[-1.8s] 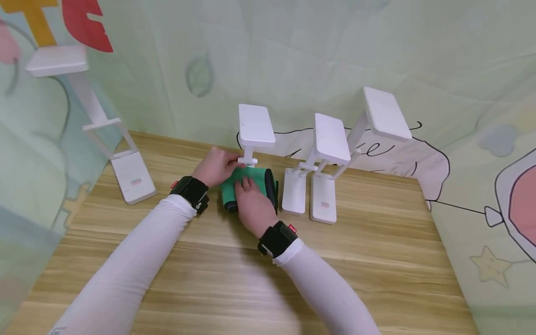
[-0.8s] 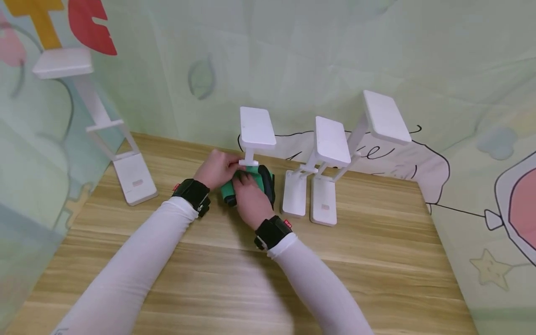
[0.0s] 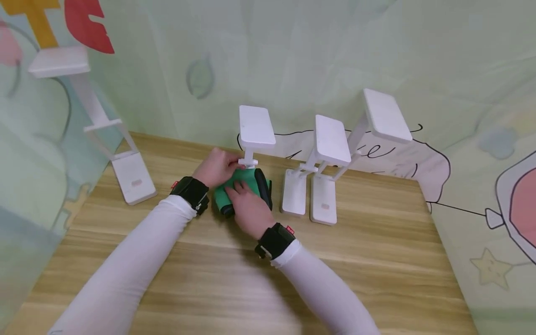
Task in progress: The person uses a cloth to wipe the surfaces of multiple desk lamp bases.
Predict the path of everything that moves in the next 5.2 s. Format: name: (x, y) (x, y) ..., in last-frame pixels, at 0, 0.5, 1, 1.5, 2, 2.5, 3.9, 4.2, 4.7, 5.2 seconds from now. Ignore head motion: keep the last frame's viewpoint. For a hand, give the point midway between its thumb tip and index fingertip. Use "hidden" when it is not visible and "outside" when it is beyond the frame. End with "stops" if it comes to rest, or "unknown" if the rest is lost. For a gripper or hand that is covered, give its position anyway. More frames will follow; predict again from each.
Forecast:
green cloth with black trim: (243, 191) (248, 183) (249, 184) (250, 190) (245, 206) (240, 187) (242, 206) (239, 188) (249, 183) (252, 189)
right hand: (238, 197) (241, 184) (245, 184) (247, 192) (240, 206) (236, 190) (237, 210) (234, 195) (243, 184) (250, 192)

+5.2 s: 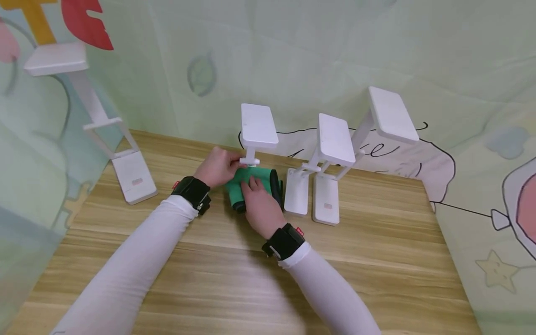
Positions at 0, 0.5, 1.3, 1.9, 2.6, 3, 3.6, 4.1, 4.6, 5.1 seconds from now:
green cloth with black trim: (254, 188) (250, 204) (250, 182) (254, 188) (251, 204) (241, 196) (250, 184) (252, 196) (244, 204) (250, 183)
right hand: (252, 191) (246, 209) (246, 186) (252, 191) (247, 205) (237, 201) (247, 186) (248, 197) (238, 208) (245, 184)

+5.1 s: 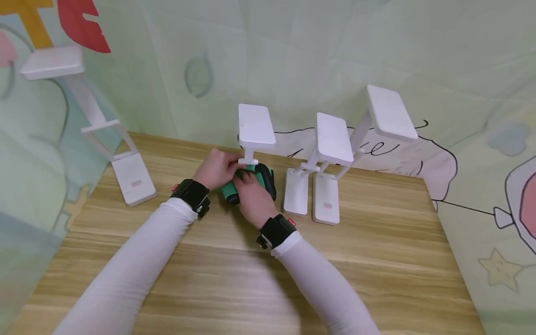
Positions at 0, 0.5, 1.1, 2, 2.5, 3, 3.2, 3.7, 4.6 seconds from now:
green cloth with black trim: (249, 183) (252, 200) (242, 187) (254, 188) (254, 205) (241, 228) (241, 230) (244, 234) (244, 201)
short white folding desk lamp: (250, 156) (249, 157) (249, 157) (249, 157) (249, 157) (257, 159) (262, 159) (271, 160) (272, 159)
left hand: (250, 165) (251, 165) (252, 166) (251, 165) (251, 165) (260, 165) (265, 165) (274, 167) (136, 140)
right hand: (244, 185) (249, 203) (237, 194) (251, 191) (251, 211) (251, 226) (252, 230) (254, 235) (261, 199)

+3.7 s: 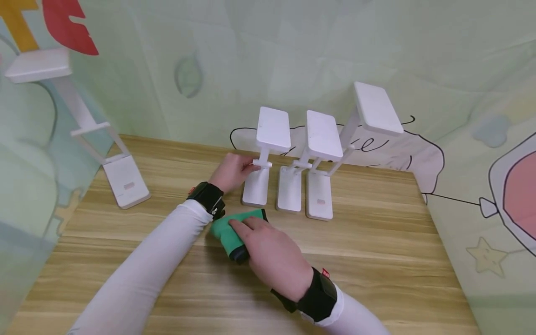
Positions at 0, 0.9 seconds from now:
green cloth with black trim: (239, 233) (238, 200)
left hand: (267, 166) (127, 142)
right hand: (248, 233) (255, 197)

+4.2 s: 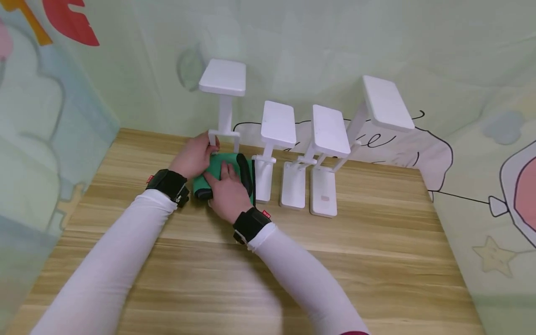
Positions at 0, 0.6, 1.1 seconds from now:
green cloth with black trim: (224, 176) (215, 193) (219, 181)
right hand: (215, 185) (206, 198) (215, 180)

